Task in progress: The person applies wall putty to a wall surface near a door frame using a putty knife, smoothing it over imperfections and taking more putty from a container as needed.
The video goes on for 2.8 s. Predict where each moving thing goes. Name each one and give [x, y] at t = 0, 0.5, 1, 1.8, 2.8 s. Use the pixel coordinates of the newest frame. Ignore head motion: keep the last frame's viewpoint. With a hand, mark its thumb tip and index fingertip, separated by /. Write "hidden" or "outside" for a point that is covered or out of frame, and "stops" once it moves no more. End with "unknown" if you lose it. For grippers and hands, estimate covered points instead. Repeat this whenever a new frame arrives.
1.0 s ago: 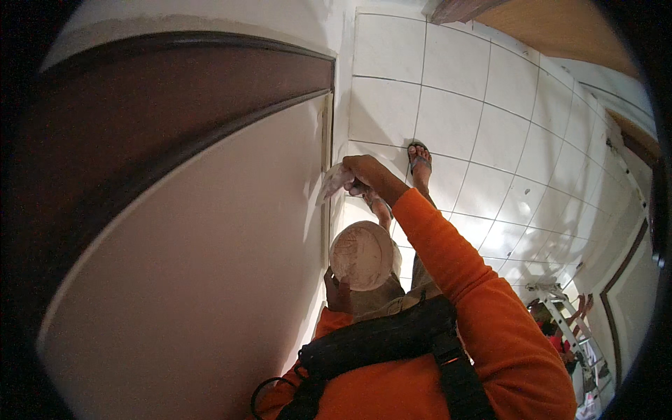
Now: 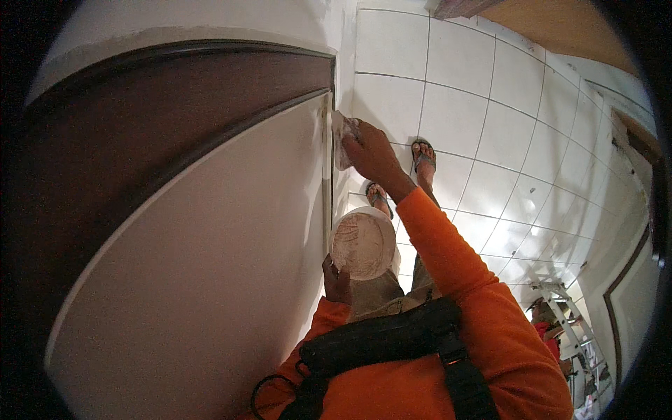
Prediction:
putty-covered scraper blade: [343, 139] [327, 171] [346, 137] [330, 114] [355, 164]
round white putty container: [362, 244] [361, 245] [367, 242] [364, 250] [365, 264]
left hand: [344, 267]/[333, 250] [347, 261]/[335, 244] [351, 263]/[340, 248] [352, 269]/[339, 254] [351, 281]/[341, 270]
right hand: [346, 138]/[349, 134] [325, 183]/[331, 177] [360, 155]/[352, 135] [338, 136]/[333, 117] [367, 176]/[362, 166]

